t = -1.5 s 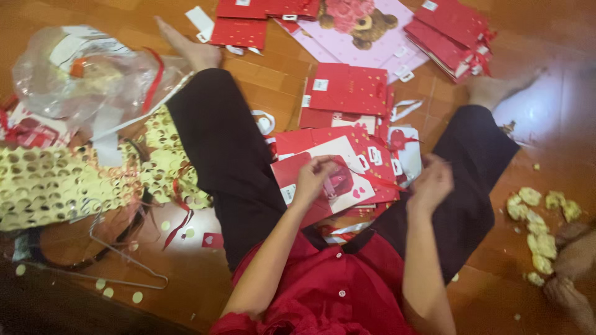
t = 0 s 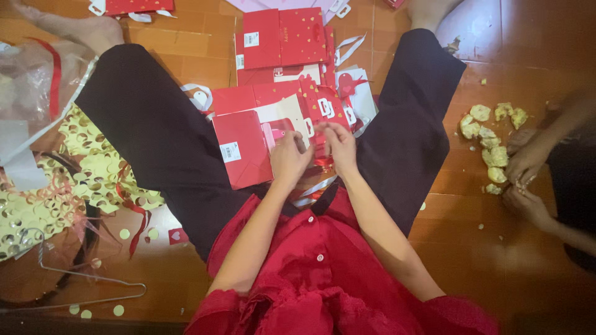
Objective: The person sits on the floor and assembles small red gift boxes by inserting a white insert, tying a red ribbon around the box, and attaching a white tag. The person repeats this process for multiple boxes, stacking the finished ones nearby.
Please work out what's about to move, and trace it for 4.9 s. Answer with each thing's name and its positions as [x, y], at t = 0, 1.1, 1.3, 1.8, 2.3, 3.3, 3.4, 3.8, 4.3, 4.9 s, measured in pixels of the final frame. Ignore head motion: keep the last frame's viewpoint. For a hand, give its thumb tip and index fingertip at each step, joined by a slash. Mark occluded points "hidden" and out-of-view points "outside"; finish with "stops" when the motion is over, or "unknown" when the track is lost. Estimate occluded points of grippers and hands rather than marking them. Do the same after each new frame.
red ribbon: [322, 156] [307, 160] [309, 161] [306, 151] [288, 132] [281, 130] [285, 138] [287, 142] [306, 150] [298, 134]
left hand: [313, 146]/[298, 138] [304, 155]/[300, 145] [306, 158]/[301, 148] [304, 152]/[301, 152] [258, 119]/[260, 119] [234, 94]/[244, 94] [247, 93]/[253, 101] [254, 107]/[254, 97] [311, 123]/[311, 117] [302, 131]/[302, 128]
right hand: [326, 125]/[320, 120] [310, 150]/[310, 147] [309, 152]/[307, 147] [310, 146]/[311, 148] [313, 143]/[317, 147] [318, 145]/[308, 142] [319, 146]/[308, 147] [310, 147]/[310, 143] [304, 157]/[317, 137] [311, 143]/[313, 120]

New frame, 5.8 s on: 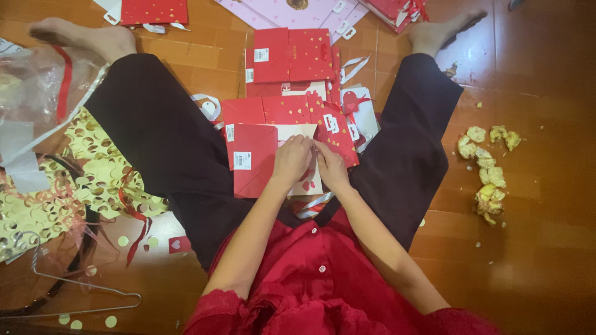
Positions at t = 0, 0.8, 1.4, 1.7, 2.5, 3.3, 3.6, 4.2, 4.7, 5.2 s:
white and red gift bag with pink picture: [274, 160] [278, 161] [280, 165] [279, 165] [269, 150] [278, 146] [294, 141] [295, 137] [293, 72] [304, 78]
red gift bag with gold hearts: [282, 111] [282, 111] [282, 111] [282, 111] [282, 111] [282, 111] [282, 111] [282, 111] [282, 111] [278, 133]
red ribbon: [308, 163] [299, 156] [322, 163] [342, 138] [319, 154] [308, 136] [323, 140] [294, 132] [336, 61] [339, 75]
left hand: [307, 149]/[308, 145] [285, 134]/[298, 129] [319, 174]/[319, 155] [330, 178]/[312, 157] [303, 161]/[311, 134] [291, 149]/[289, 119] [302, 155]/[302, 123] [290, 141]/[275, 107] [274, 139]/[270, 125] [318, 162]/[303, 134]
right hand: [318, 153]/[314, 140] [329, 148]/[328, 146] [358, 132]/[353, 131] [369, 132]/[363, 130] [316, 167]/[310, 157] [314, 166]/[317, 158] [320, 168]/[315, 143] [301, 191]/[345, 135] [339, 96]/[355, 72] [364, 122]/[364, 113]

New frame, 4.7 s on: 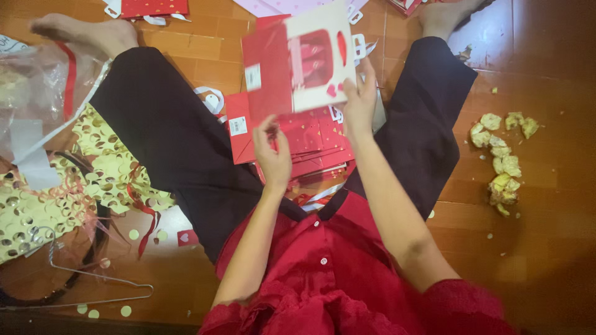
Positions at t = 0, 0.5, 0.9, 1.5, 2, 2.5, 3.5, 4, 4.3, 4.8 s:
white and red gift bag with pink picture: [298, 61] [309, 67] stops
red gift bag with gold hearts: [287, 126] [282, 125] [278, 133] [278, 140] [283, 140] [284, 140] [284, 139] [281, 140] stops
red ribbon: [342, 47] [346, 63] stops
red ribbon: hidden hidden hidden hidden [321, 125] [336, 134] [311, 143] [337, 153] [342, 157] [355, 155]
left hand: [279, 131]/[275, 117] [325, 153]/[310, 124] [318, 162]/[305, 136] [320, 175]/[308, 147] [302, 136]/[317, 141] [315, 143]/[320, 141] [314, 148]/[315, 147] [326, 164]/[314, 143] [333, 167]/[311, 145] [309, 155]/[305, 144]
right hand: [345, 84]/[362, 59] [372, 111]/[372, 101] [350, 117]/[357, 109] [341, 108]/[351, 92] [315, 154]/[320, 133] [366, 116]/[368, 100] [321, 150]/[321, 135] [359, 135]/[354, 129] [372, 131]/[372, 119] [331, 142]/[334, 140]

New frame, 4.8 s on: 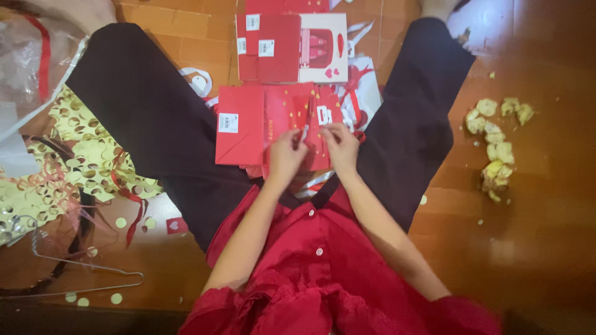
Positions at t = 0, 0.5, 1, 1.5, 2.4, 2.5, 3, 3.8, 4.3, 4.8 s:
red ribbon: [349, 141] [358, 141] [354, 143] [290, 129] [281, 133] [281, 137] [288, 129] [301, 157] [312, 122] [310, 137]
left hand: [302, 142]/[298, 130] [305, 133]/[306, 127] [307, 137]/[304, 139] [261, 114]/[268, 118] [230, 111]/[239, 105] [235, 109]/[244, 110] [250, 91]/[260, 97] [305, 119]/[304, 105] [307, 126]/[304, 115] [312, 131]/[303, 125]
right hand: [325, 128]/[327, 126] [313, 139]/[315, 137] [316, 139]/[315, 135] [313, 138]/[309, 131] [315, 130]/[310, 138] [314, 131]/[314, 139] [306, 140]/[318, 146] [316, 134]/[328, 108] [318, 136]/[316, 116] [315, 133]/[315, 127]

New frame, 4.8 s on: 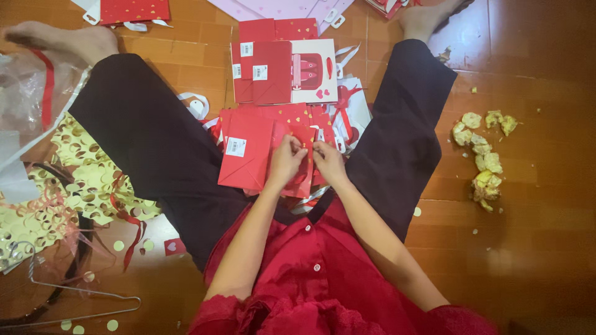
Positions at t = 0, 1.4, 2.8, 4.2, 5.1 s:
red gift bag with gold hearts: [267, 152] [268, 153] [268, 153] [266, 103] [290, 60]
red gift bag with gold hearts: [277, 113] [277, 113] [277, 113] [277, 113] [267, 142]
red ribbon: [305, 154] [328, 144] [308, 153] hidden [326, 60]
left hand: [307, 148]/[298, 142] [314, 168]/[301, 160] [302, 159]/[295, 149] [316, 132]/[315, 101] [304, 162]/[296, 140]
right hand: [310, 150]/[310, 143] [354, 126]/[352, 126] [318, 152]/[316, 153] [308, 139]/[313, 121] [339, 110]/[344, 110]

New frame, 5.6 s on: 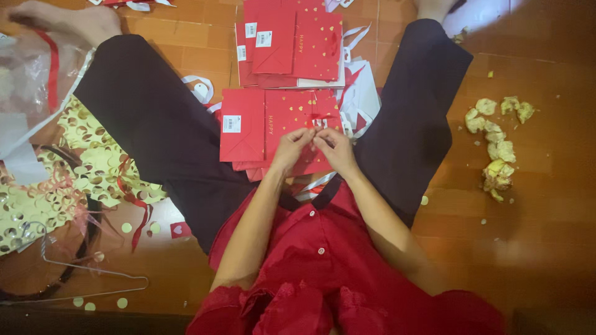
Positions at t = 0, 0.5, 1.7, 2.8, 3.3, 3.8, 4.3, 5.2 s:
red ribbon: [317, 126] [298, 142] [332, 162] [322, 174] [317, 156] [290, 123] [285, 119] [306, 151]
left hand: [312, 130]/[320, 134] [276, 115]/[281, 111] [318, 147]/[299, 128] [308, 141]/[309, 130] [309, 139]/[307, 140] [258, 111]/[258, 111] [248, 108]/[250, 107] [302, 110]/[306, 105]
right hand: [315, 138]/[314, 140] [313, 160]/[316, 161] [336, 127]/[335, 125] [319, 144]/[321, 140] [319, 137]/[328, 116] [321, 140]/[314, 133] [318, 139]/[315, 134] [320, 139]/[330, 112]

